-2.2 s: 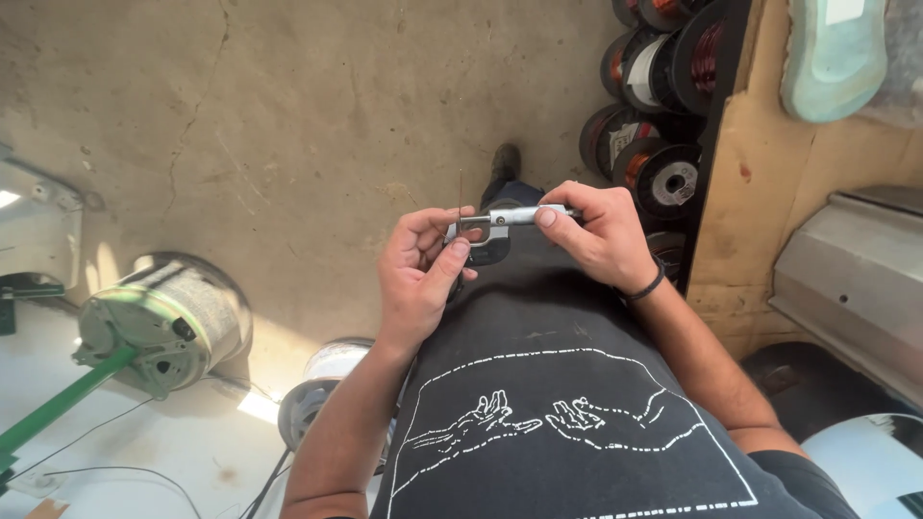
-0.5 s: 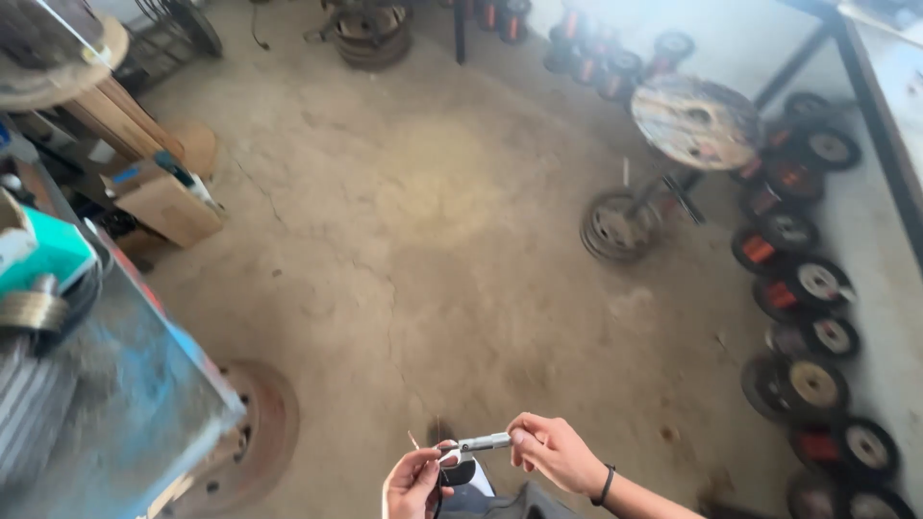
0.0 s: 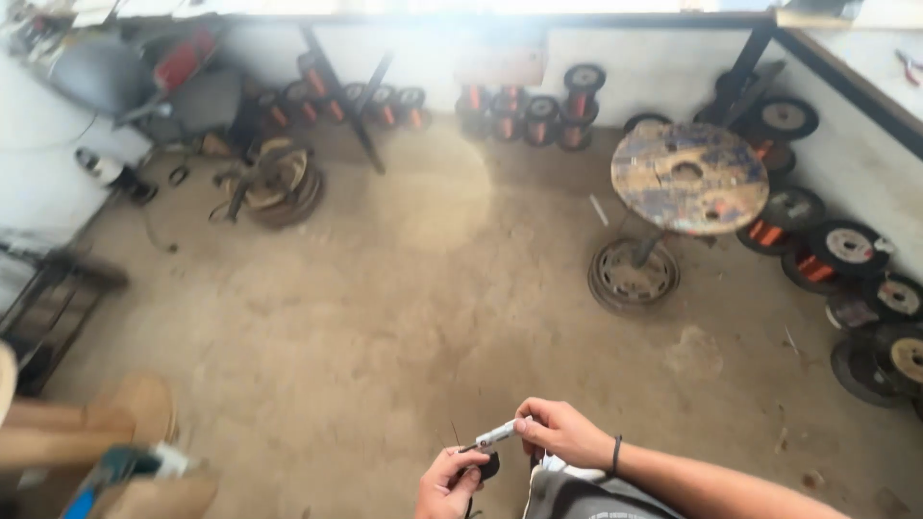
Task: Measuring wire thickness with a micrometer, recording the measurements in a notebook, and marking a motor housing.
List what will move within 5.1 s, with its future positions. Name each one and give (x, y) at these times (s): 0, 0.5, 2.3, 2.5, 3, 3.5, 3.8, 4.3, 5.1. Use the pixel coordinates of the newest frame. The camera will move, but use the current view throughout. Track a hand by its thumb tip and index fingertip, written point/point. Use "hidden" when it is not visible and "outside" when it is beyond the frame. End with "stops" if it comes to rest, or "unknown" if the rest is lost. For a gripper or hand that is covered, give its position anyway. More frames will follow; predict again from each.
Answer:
micrometer: (490, 441) (366, 214) outside hidden hidden hidden hidden hidden hidden
left hand: (476, 467)/(483, 458) (372, 245)/(369, 242) unknown
right hand: (514, 422)/(520, 433) (448, 121)/(450, 122) outside outside outside stops

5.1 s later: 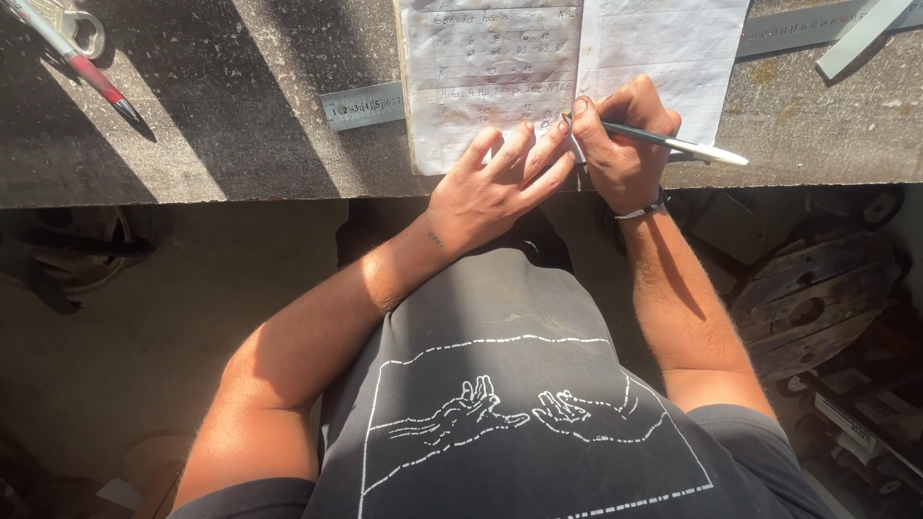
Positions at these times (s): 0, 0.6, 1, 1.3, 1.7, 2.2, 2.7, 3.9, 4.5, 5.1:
black pen with white cap: (658, 138) (667, 136) (663, 139) (669, 146) (660, 144) (655, 140) (663, 142) (668, 144) (665, 143) (767, 58)
open notebook: (575, 72) (575, 72) (575, 72) (575, 72) (575, 72) (575, 72) (575, 72) (575, 72) (575, 72) (562, 53)
left hand: (542, 169)/(566, 155) (543, 170)/(566, 156) (546, 170)/(566, 155) (545, 169)/(569, 155) (548, 168)/(567, 156) (547, 172)/(569, 157) (548, 173)/(571, 156) (544, 174)/(572, 157) (545, 175)/(571, 158) (524, 174)/(551, 164)
right hand: (582, 98)/(600, 125) (591, 95)/(608, 120) (588, 97)/(605, 127) (588, 103)/(606, 128) (578, 108)/(596, 132) (575, 108)/(596, 133) (583, 107)/(604, 132) (591, 106)/(611, 133) (589, 107)/(610, 134) (678, 123)/(681, 146)

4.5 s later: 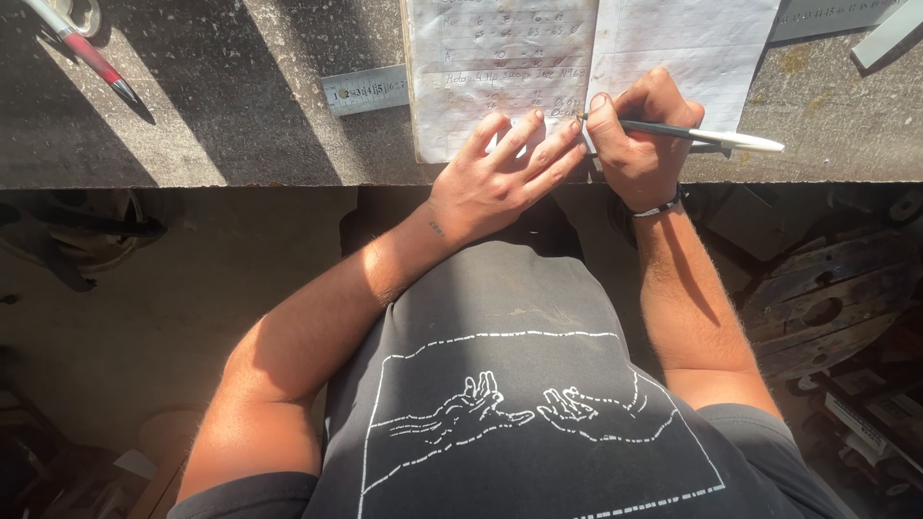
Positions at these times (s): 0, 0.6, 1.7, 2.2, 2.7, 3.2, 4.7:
black pen with white cap: (684, 133) (803, 39) (517, 15) (449, 27) outside outside hidden
open notebook: (591, 68) (564, 43) (501, 38) (446, 46) outside outside hidden
left hand: (554, 164)/(583, 146) (532, 163)/(561, 153) (307, 41)/(320, 13) (270, 18)/outside (122, 79)/outside (193, 17)/outside (657, 292)/(633, 279)
right hand: (604, 92)/(626, 122) (699, 110)/(701, 135) (515, 110)/(542, 100) (447, 128)/(469, 132) (380, 106)/(384, 86) (441, 101)/(442, 74) (716, 381)/(680, 380)

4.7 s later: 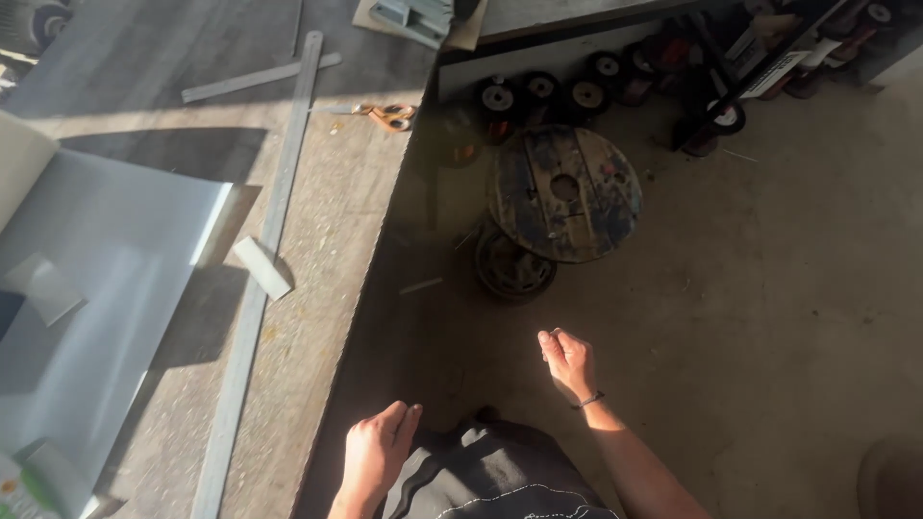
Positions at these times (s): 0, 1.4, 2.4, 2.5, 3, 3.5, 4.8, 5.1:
right hand: (544, 335)/(551, 359) outside outside/(466, 21) outside/(470, 20) outside/(472, 17) outside/(467, 20) outside/(473, 24) (458, 2)/(477, 25)

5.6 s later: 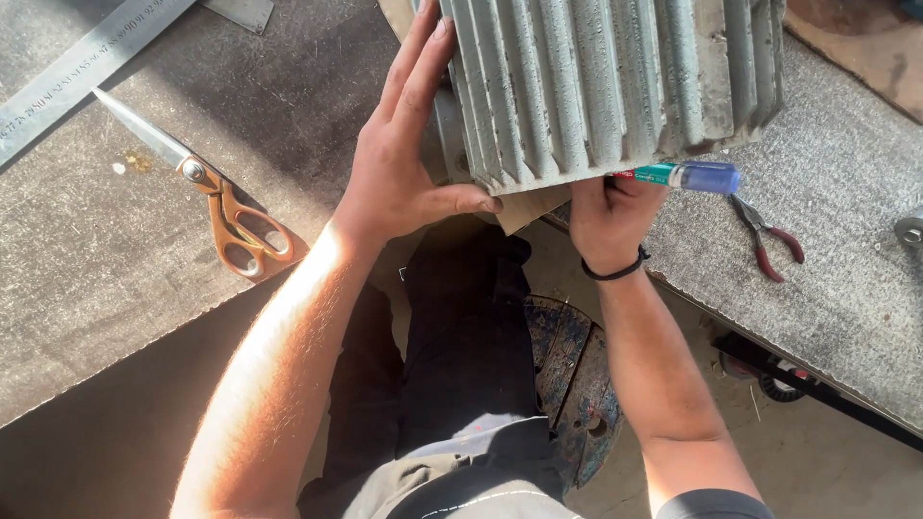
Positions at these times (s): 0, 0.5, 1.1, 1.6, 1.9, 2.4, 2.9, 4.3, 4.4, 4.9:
marker with blue cap: (674, 174) (672, 173) (684, 191) (674, 194) (695, 193) (685, 200) (695, 197) hidden hidden hidden
orange-handled scissors: (209, 186) (209, 186) (209, 186) (209, 186) (209, 186) (209, 186) (209, 186) (222, 198) (202, 177) (275, 23)
left hand: (498, 209)/(442, 34) (498, 207)/(442, 36) (502, 211)/(440, 37) (501, 210)/(438, 39) (500, 210)/(439, 39) (499, 208)/(440, 42) (499, 209)/(443, 43) (15, 336)/(26, 343) outside outside
right hand: (584, 147)/(593, 200) (573, 147)/(583, 194) (598, 159)/(596, 199) (590, 161)/(606, 209) (607, 161)/(601, 201) (606, 155)/(613, 200) (611, 160)/(615, 203) (266, 285)/(267, 278) (205, 265)/(208, 259) (262, 87)/(259, 73)

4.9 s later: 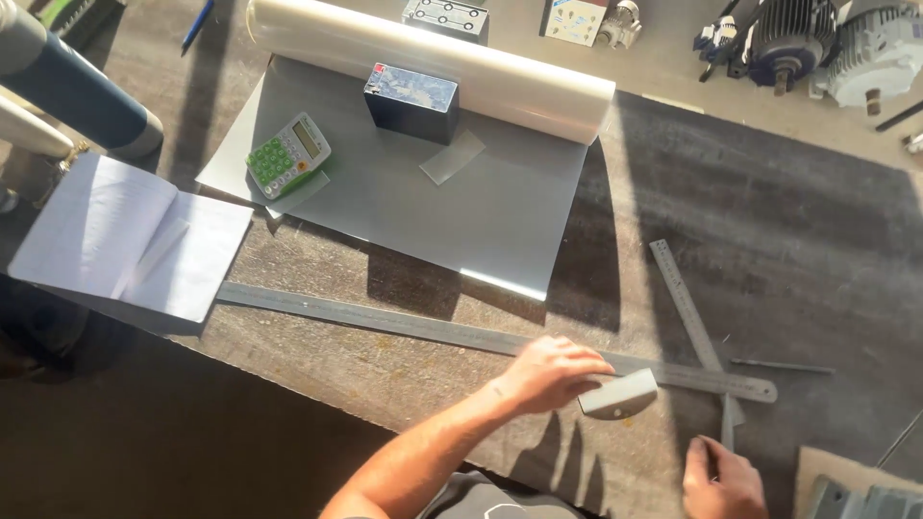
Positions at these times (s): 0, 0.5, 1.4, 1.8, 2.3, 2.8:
orange-handled scissors: (728, 430) (718, 470) (718, 470) (718, 470) hidden hidden
folded white plastic strip: (619, 394) (630, 396) (481, 480) outside outside outside
flat translucent plastic strip: (453, 157) (497, 206) hidden hidden hidden hidden
left hand: (591, 383)/(601, 365) (480, 256)/(474, 239) (453, 485)/(488, 466) outside outside outside
right hand: (701, 449)/(703, 440) (586, 424)/(604, 396) (489, 487)/(502, 475) outside outside outside

